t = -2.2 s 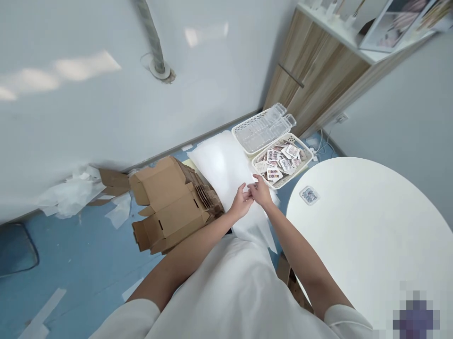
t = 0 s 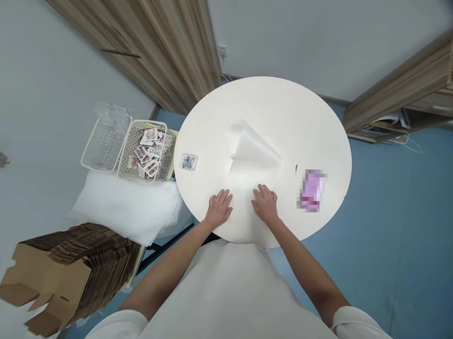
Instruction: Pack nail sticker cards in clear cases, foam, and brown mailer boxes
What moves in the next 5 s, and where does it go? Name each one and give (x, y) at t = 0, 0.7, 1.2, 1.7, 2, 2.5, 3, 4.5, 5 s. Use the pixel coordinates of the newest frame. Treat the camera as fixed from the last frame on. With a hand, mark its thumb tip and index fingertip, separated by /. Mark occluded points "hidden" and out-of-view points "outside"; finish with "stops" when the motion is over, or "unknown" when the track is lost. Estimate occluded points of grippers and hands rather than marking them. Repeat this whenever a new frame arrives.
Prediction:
clear case with nail sticker card: (189, 162) (189, 162) (190, 163) (195, 166) (231, 192) (247, 202) (246, 202) (238, 210) (237, 210)
left hand: (232, 207)/(235, 197) (229, 207)/(229, 193) (180, 167)/(180, 159) (185, 173)/(189, 166) (219, 200)/(224, 192) (235, 213)/(241, 204) (228, 228)/(232, 215) (220, 210)/(230, 212) (226, 224)/(232, 215)
right hand: (255, 200)/(252, 190) (256, 200)/(251, 188) (195, 177)/(197, 165) (198, 182)/(201, 170) (237, 211)/(238, 196) (253, 222)/(251, 206) (250, 224)/(248, 223) (246, 222)/(240, 217) (237, 226)/(240, 219)

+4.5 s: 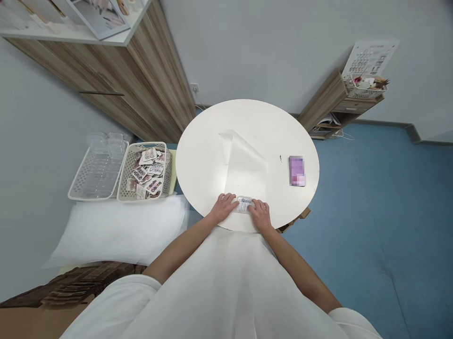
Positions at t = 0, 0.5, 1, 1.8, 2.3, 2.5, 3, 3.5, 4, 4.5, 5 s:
white foam sheet: (246, 174) (245, 176) (242, 186) (243, 181) (244, 183) (245, 183) (238, 187) (238, 183) (237, 182) (237, 190) (237, 189)
left hand: (230, 206)/(239, 205) (237, 217)/(241, 207) (237, 228)/(238, 221) (233, 204)/(234, 201) (227, 201)/(226, 193) (234, 212)/(241, 200) (236, 225)/(238, 214) (227, 203)/(228, 203) (219, 202)/(217, 195) (232, 219)/(235, 206) (230, 208)/(231, 204)
right hand: (254, 210)/(248, 209) (248, 217)/(248, 210) (246, 228)/(246, 222) (250, 206)/(248, 201) (258, 205)/(255, 198) (248, 213)/(247, 207) (245, 225)/(244, 216) (245, 201)/(245, 197) (258, 197)/(262, 187) (244, 219)/(242, 207) (244, 207)/(243, 205)

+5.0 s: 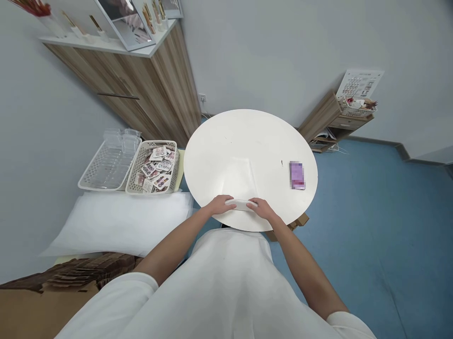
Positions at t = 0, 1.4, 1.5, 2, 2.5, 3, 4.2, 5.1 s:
white foam sheet: (240, 190) (243, 188) (243, 188) (244, 193) (242, 185) (242, 185) (242, 199) (236, 199)
left hand: (235, 205)/(235, 202) (236, 209)/(240, 197) (236, 208)/(240, 196) (241, 206)/(243, 199) (229, 190)/(227, 193) (228, 187)/(224, 181) (243, 221)/(249, 207) (231, 206)/(220, 200)
right hand: (248, 205)/(247, 204) (250, 203)/(252, 192) (245, 213)/(245, 201) (249, 209)/(249, 204) (251, 187)/(250, 187) (259, 189)/(257, 184) (255, 203)/(254, 202) (243, 210)/(245, 198)

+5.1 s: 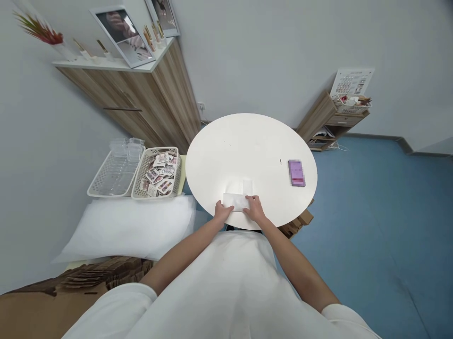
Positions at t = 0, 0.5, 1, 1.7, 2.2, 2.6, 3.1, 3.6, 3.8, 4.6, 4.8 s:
white foam sheet: (237, 199) (242, 194) (242, 193) (241, 193) (242, 202) (240, 197) (242, 195) (242, 196) (237, 192) (199, 170) (200, 171)
left hand: (232, 206)/(221, 200) (241, 206)/(239, 204) (239, 205)/(243, 203) (242, 207)/(242, 198) (243, 218)/(244, 206) (236, 203)/(237, 197) (236, 200)/(234, 196) (236, 200)/(233, 199) (230, 197)/(229, 196) (194, 179)/(193, 172) (193, 180)/(194, 173)
right hand: (245, 209)/(246, 197) (242, 210)/(242, 199) (246, 200)/(246, 197) (244, 214)/(239, 198) (246, 215)/(241, 209) (245, 195)/(239, 191) (250, 193)/(250, 187) (250, 198)/(250, 196) (244, 196)/(243, 193) (204, 176)/(206, 168) (204, 178)/(206, 169)

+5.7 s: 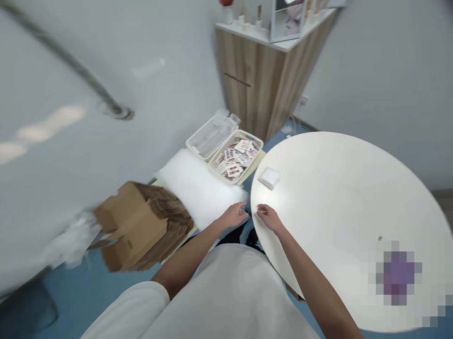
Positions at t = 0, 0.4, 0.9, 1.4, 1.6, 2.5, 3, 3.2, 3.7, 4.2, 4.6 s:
brown cardboard mailer box: (129, 226) (129, 226) (141, 223) (131, 225) (134, 221) (132, 222) (195, 214) (241, 215) (309, 236) (309, 231) (308, 230)
left hand: (247, 215)/(248, 205) (179, 227)/(178, 217) (141, 261)/(138, 244) (133, 256)/(140, 255) (134, 255)/(139, 254) (139, 266)/(148, 252) (152, 252)/(135, 230) (201, 240)/(197, 216) (276, 238)/(277, 234) (285, 229)/(284, 216) (276, 241)/(288, 232)
right hand: (258, 213)/(257, 206) (211, 221)/(208, 212) (156, 221)/(154, 220) (132, 231)/(137, 215) (133, 268)/(128, 257) (136, 237)/(136, 213) (219, 230)/(221, 210) (272, 251)/(277, 232) (356, 283)/(345, 271) (331, 277)/(336, 266) (328, 269)/(349, 266)

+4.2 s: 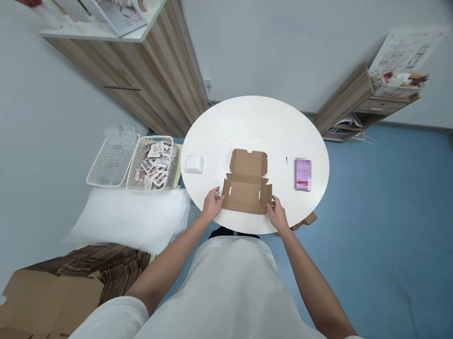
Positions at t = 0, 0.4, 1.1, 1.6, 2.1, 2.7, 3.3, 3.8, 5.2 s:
brown cardboard mailer box: (246, 185) (240, 184) (240, 182) (245, 183) (239, 192) (230, 197) (229, 200) (229, 201) (256, 189)
left hand: (223, 196)/(219, 186) (224, 209)/(229, 196) (221, 203)/(228, 206) (232, 206)/(239, 184) (229, 212)/(236, 189) (210, 201)/(212, 196) (216, 203)/(215, 200) (214, 205)/(215, 201) (247, 217)/(241, 186)
right hand: (268, 205)/(270, 195) (264, 202)/(276, 189) (264, 176)/(271, 170) (262, 183)/(261, 178) (249, 215)/(250, 191) (242, 216)/(246, 194) (237, 219)/(242, 195) (237, 221)/(244, 194) (271, 199)/(270, 194)

